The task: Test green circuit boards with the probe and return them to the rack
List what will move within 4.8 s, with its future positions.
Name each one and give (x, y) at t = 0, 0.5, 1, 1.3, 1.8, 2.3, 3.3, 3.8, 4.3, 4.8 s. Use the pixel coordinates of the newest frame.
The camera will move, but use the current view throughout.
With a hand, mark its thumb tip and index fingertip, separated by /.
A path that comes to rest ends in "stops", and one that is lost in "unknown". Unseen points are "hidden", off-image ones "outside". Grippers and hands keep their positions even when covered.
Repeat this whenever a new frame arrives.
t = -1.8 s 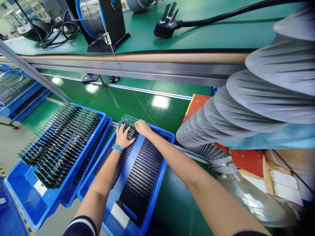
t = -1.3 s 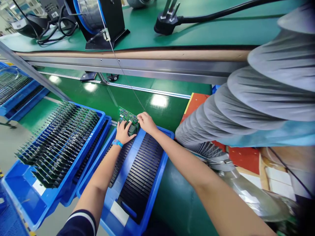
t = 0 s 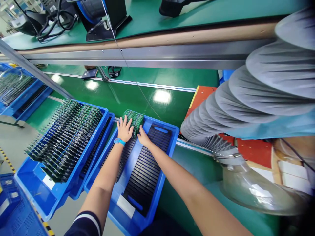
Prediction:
green circuit board: hidden hidden hidden hidden (130, 123) (133, 111) (124, 132) (125, 134) hidden hidden
left hand: (133, 127)/(131, 119) (132, 124)/(130, 118) (134, 128)/(131, 122) (133, 130)/(130, 123) (134, 135)/(129, 125) (139, 126)/(134, 123) (124, 134)/(121, 130) (126, 132)/(122, 127) (129, 130)/(124, 124) (134, 128)/(131, 122)
right hand: (136, 130)/(137, 126) (142, 128)/(143, 127) (137, 126)/(138, 124) (138, 125)/(138, 123) (132, 127)/(133, 125) (145, 116)/(142, 118) (129, 137)/(130, 135) (127, 139)/(128, 138) (138, 127)/(139, 126) (138, 128)/(139, 127)

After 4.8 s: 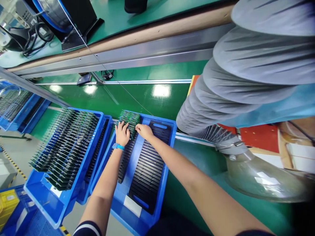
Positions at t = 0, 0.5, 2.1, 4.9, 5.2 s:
left hand: (131, 128)/(128, 123) (124, 151)/(119, 147) (192, 219)/(189, 212) outside/(213, 218) outside
right hand: (136, 128)/(137, 127) (133, 126)/(135, 122) outside unknown

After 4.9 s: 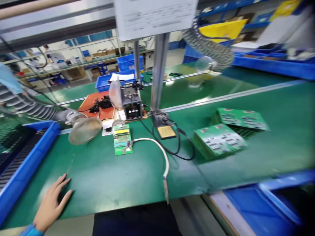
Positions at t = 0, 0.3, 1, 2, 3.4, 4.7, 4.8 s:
stack of green circuit boards: hidden (160, 199) (122, 188) (124, 189) stops
green circuit board with displays: hidden (164, 196) (125, 189) stops
test probe with white cable: (166, 189) (166, 188) (166, 186) (141, 160) (139, 162) (139, 161) (146, 167)
left hand: (71, 191)/(70, 180) (86, 184)/(96, 167) (113, 177)/(112, 161) (120, 220)/(127, 211) outside/(127, 205) (120, 222)/(123, 205) (119, 221)/(122, 205)

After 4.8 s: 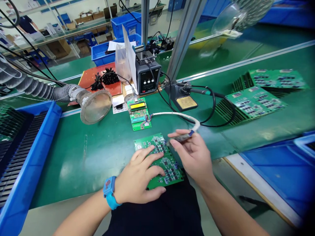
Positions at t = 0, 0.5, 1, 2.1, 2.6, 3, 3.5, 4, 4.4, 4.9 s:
test probe with white cable: (182, 138) (184, 154) (181, 156) (185, 157) (186, 156) (187, 152) (187, 155) stops
left hand: (163, 190)/(162, 176) (163, 190)/(163, 176) (164, 189)/(164, 175) (165, 194)/(160, 147) (164, 198)/(163, 143) (167, 195)/(165, 143) stops
right hand: (172, 140)/(174, 134) (175, 156)/(175, 151) (174, 158)/(172, 153) (175, 159)/(175, 153) (175, 157)/(175, 152) (179, 154)/(179, 144) (176, 157)/(177, 148) (179, 157)/(180, 148) stops

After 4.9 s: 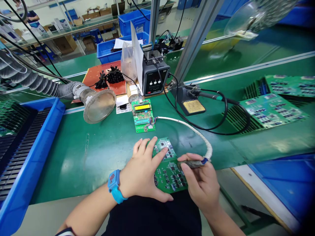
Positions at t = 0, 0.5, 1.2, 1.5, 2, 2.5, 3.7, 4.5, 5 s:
green circuit board with displays: (164, 166) (164, 166) (164, 166) (124, 161) (119, 163) stops
test probe with white cable: (194, 164) (194, 164) (198, 160) (182, 136) (175, 136) (173, 136) (174, 137) (174, 136) (181, 143)
left hand: (170, 204)/(167, 149) (171, 203)/(167, 149) (169, 205)/(165, 149) (128, 190)/(127, 148) (167, 191)/(169, 175) (169, 189)/(172, 176) (165, 188)/(164, 177) (176, 204)/(168, 166) (170, 196)/(169, 167)
right hand: (185, 164)/(185, 156) (185, 164)/(186, 156) (187, 158)/(188, 150) (174, 138)/(177, 127) (168, 138)/(169, 128) (166, 138)/(167, 130) (168, 139)/(168, 131) (167, 139)/(168, 131) (173, 145)/(176, 132)

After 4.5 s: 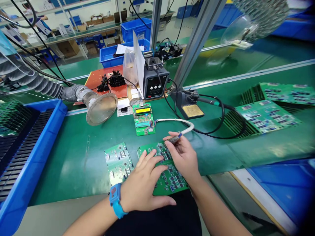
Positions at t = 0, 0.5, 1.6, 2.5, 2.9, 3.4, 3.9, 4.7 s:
green circuit board with displays: (161, 168) (161, 168) (161, 168) (161, 168) (161, 168) (161, 168) (161, 168) (119, 163)
test probe with white cable: (174, 139) (181, 146) (186, 163) (188, 164) (188, 164) (189, 164) (188, 163) (172, 140)
left hand: (176, 206)/(168, 168) (170, 198)/(169, 169) (172, 199)/(169, 167) (176, 205)/(166, 157) (181, 213)/(165, 153) (179, 212)/(166, 153) (178, 209)/(166, 153) (140, 183)/(133, 150)
right hand: (167, 141)/(168, 134) (173, 148)/(176, 135) (178, 164)/(179, 154) (179, 166)/(180, 154) (180, 165)/(180, 154) (179, 165)/(180, 155) (180, 164)/(181, 154) (167, 142)/(167, 132)

